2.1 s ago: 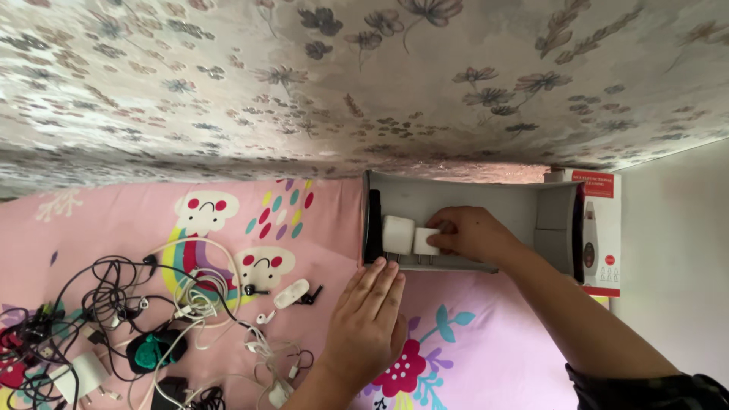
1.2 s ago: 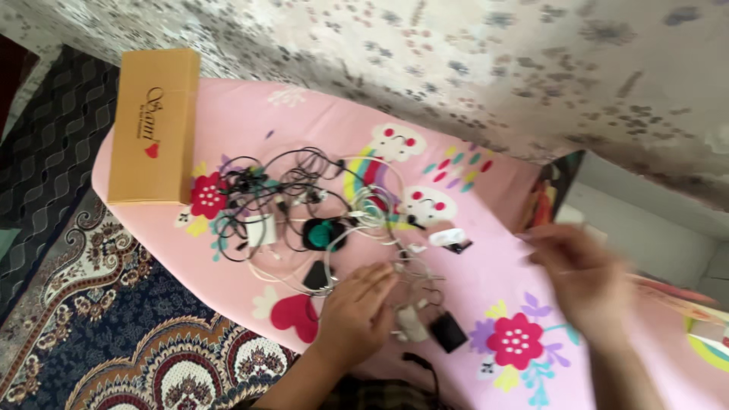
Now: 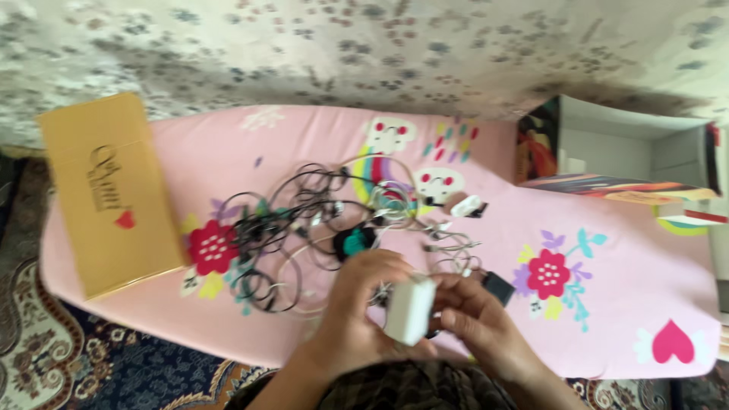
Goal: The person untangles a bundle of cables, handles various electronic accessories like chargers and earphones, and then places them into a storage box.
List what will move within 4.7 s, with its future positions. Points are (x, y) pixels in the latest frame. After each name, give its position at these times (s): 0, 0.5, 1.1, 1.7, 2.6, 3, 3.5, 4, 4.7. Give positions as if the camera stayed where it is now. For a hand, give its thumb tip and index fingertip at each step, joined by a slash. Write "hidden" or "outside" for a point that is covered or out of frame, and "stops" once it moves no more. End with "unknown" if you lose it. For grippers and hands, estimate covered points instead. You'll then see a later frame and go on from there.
large white charger: (410, 310) (652, 231) (586, 182) (583, 187) (589, 250) stops
open cardboard storage box: (617, 154) (617, 154) (617, 154) (616, 167) (613, 236) stops
black charger: (497, 288) (497, 288) (497, 288) (497, 288) (497, 288) (497, 288) (505, 309) (492, 315) (477, 309)
left hand: (432, 349)/(398, 274) (604, 277)/(610, 214) (589, 216)/(589, 184) (594, 205)/(598, 187) (540, 238)/(551, 220) (400, 302)/(401, 279) (349, 291)/(350, 271) (221, 271)/(217, 255) (209, 300)/(203, 283)
right hand: (447, 315)/(433, 288) (669, 244)/(661, 213) (602, 181)/(590, 170) (595, 184)/(588, 176) (658, 229)/(650, 208) (476, 345)/(469, 328) (494, 318)/(509, 297) (486, 328)/(479, 299) (473, 323)/(478, 291)

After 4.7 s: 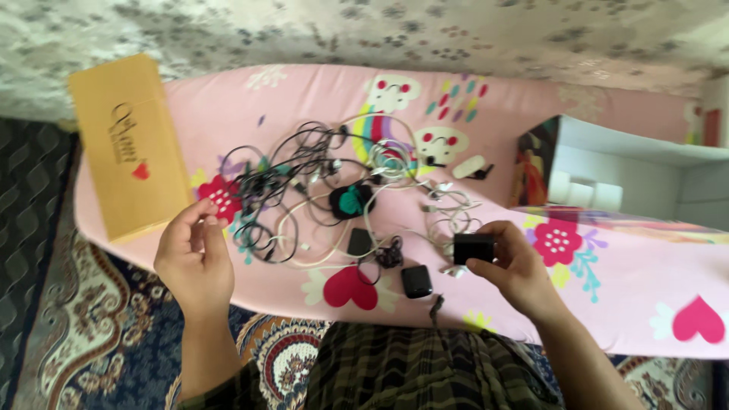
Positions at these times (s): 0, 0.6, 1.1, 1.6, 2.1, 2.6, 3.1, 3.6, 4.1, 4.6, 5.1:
black charger: (473, 248) (677, 208) (646, 202) stops
white earbud case: (468, 166) (468, 166) (468, 166) (468, 166) (475, 170) (408, 169) (372, 282) (399, 237) (419, 243) (429, 240) (425, 241)
white earbud case cover: (457, 260) (457, 260) (457, 260) (457, 260) (457, 260) (457, 260) (469, 263) (385, 278) (411, 285) (423, 284) (419, 282)
white wireless earbud: (453, 271) (453, 271) (453, 271) (453, 271) (453, 271) (453, 271) (453, 271) (453, 271) (464, 241) (448, 237) (450, 238)
left hand: (212, 218)/(207, 203) (564, 241)/(588, 204) (644, 245)/(657, 211) (643, 240)/(652, 213) (508, 164)/(509, 139) (453, 164)/(437, 153) (378, 249)/(383, 241) (384, 225)/(400, 229) (403, 226)/(426, 228) (413, 224)/(434, 224) (409, 225)/(429, 225)
right hand: (468, 263)/(477, 233) (697, 223)/(706, 201) (655, 200)/(647, 187) (647, 195)/(634, 182) (714, 172)/(708, 150) (593, 240)/(585, 224) (467, 278)/(475, 255) (465, 286)/(463, 267) (466, 252)/(471, 234) (451, 247)/(450, 230) (450, 246)/(450, 230)

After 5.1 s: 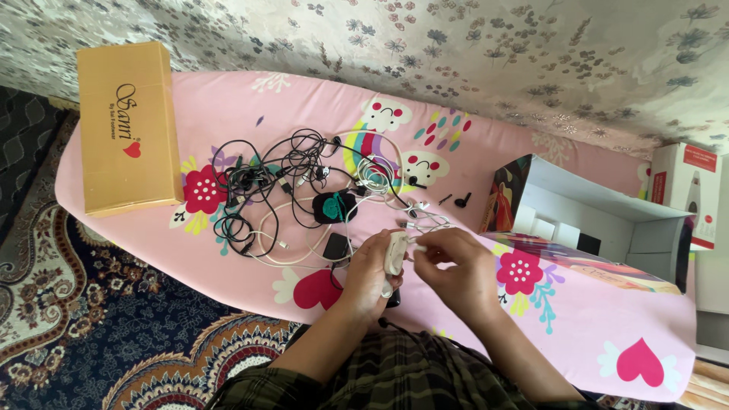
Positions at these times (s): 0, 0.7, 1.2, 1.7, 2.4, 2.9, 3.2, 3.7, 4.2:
white earbud case: (396, 253) (400, 261) (399, 262) (397, 258) (382, 241) (385, 245) (387, 249) (386, 249) (373, 246)
white earbud case cover: (386, 289) (389, 296) (387, 295) (383, 293) (381, 285) (379, 280) (379, 284) (377, 283) (367, 279)
white wireless earbud: (418, 248) hidden hidden (412, 245) (384, 254) (412, 231) (402, 237) (395, 240) (381, 235)
left hand: (383, 234)/(401, 236) (396, 240)/(407, 253) (396, 243)/(406, 255) (394, 242)/(405, 255) (366, 222)/(388, 223) (373, 224)/(391, 233) (378, 229)/(394, 240) (378, 231)/(392, 241) (365, 230)/(375, 241)
right hand: (417, 255)/(419, 240) (409, 288)/(404, 277) (418, 282)/(412, 274) (430, 257)/(422, 253) (384, 265)/(387, 247) (418, 238)/(412, 222) (410, 243)/(399, 228) (420, 232)/(409, 215) (416, 204)/(416, 196)

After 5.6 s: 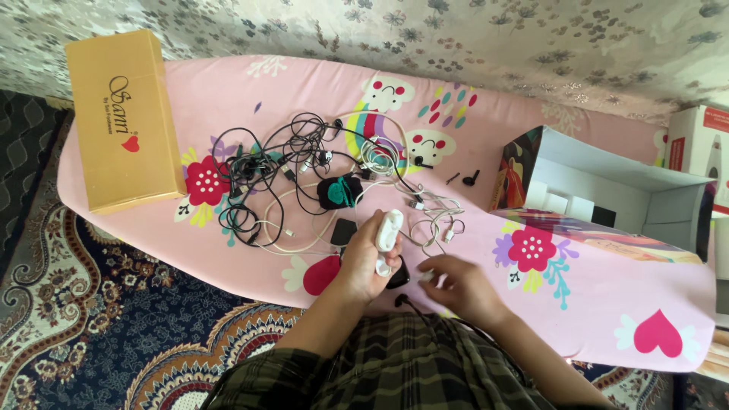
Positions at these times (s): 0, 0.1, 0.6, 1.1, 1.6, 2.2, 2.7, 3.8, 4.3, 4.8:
white earbud case: (390, 230) (394, 232) (404, 235) (399, 224) (399, 208) (419, 227) (422, 228) (506, 261) (619, 220) (595, 236)
white earbud case cover: (382, 266) (385, 268) (393, 269) (400, 261) (417, 242) (432, 218) hidden hidden hidden hidden
white wireless earbud: (427, 276) (430, 266) (410, 250) (394, 236) hidden hidden hidden hidden hidden hidden
left hand: (377, 212)/(391, 225) (382, 212)/(398, 225) (394, 216)/(408, 218) (389, 211)/(412, 213) (380, 191)/(399, 191) (418, 215)/(415, 213) (417, 216)/(407, 215) (495, 246)/(500, 236) (599, 244)/(614, 219) (598, 237)/(605, 216)
right hand: (423, 287)/(420, 270) (429, 273)/(431, 260) (420, 266)/(406, 252) (425, 254)/(430, 238) (428, 247)/(422, 240) (443, 226)/(445, 223) (423, 251)/(432, 215) (508, 283)/(536, 246) (634, 232)/(644, 206) (627, 230)/(620, 219)

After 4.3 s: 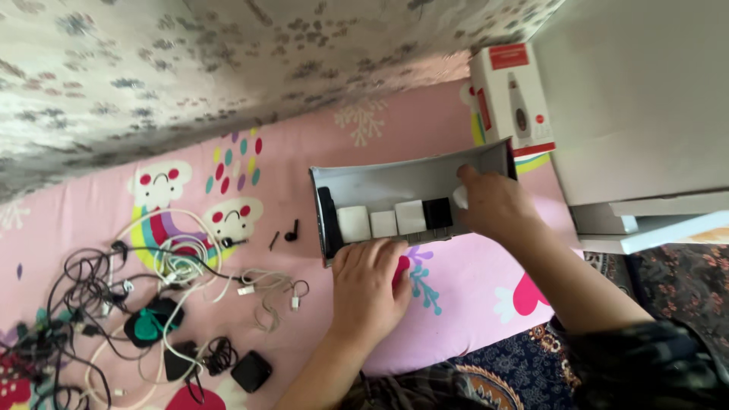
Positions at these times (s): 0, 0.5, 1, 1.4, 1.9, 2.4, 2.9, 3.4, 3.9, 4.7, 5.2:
white earbud case: (460, 197) (457, 213) (444, 223) (430, 233) stops
black earbud case: (251, 371) (251, 371) (251, 371) (251, 371) (251, 371) (241, 349) (143, 362) (101, 375) (130, 396) (104, 384) (109, 370)
black and teal knitted pouch: (151, 322) (151, 322) (151, 322) (151, 322) (151, 322) (149, 326) (157, 332) (151, 339) (152, 379) (142, 357) (135, 357)
left hand: (404, 271)/(403, 244) (406, 261)/(401, 238) (328, 335)/(317, 313) (178, 387)/(167, 370) outside (100, 371)/(72, 354) (123, 383)/(107, 338) (102, 401)/(94, 347) outside/(126, 378) (117, 409)/(101, 338) (109, 396)/(93, 325)
right hand: (467, 213)/(469, 180) (474, 202)/(465, 192) (436, 204)/(434, 189) (271, 336)/(271, 312) (237, 373)/(251, 349) (220, 363)/(248, 347) (147, 377)/(159, 337) (106, 385)/(115, 349) (138, 405)/(152, 372) (184, 271)/(193, 263) (133, 358)/(146, 342)

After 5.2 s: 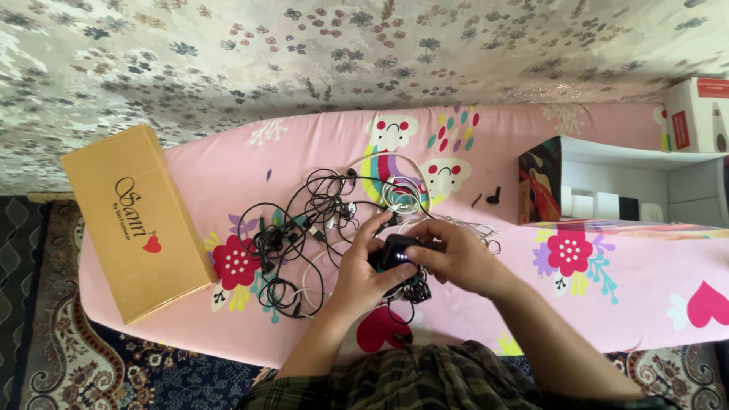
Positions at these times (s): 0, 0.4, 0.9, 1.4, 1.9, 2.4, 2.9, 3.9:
black earbud case: (399, 253) (406, 255) (412, 258) (410, 271) (397, 256) (398, 258) (399, 263) (392, 262)
black and teal knitted pouch: (378, 260) (386, 265) (392, 268) (385, 266) (379, 263) (382, 264) (384, 268) (378, 269)
left hand: (415, 269)/(390, 213) (418, 282)/(403, 231) (415, 287)/(404, 232) (400, 289)/(415, 246) (413, 279)/(389, 238) (415, 280)/(391, 239) (418, 283)/(397, 245) (411, 281)/(387, 244)
right hand: (416, 249)/(410, 243) (420, 233)/(414, 248) (465, 256)/(452, 245) (432, 269)/(417, 241) (435, 257)/(444, 248) (442, 260)/(443, 241) (421, 271)/(430, 262) (437, 260)/(439, 245)

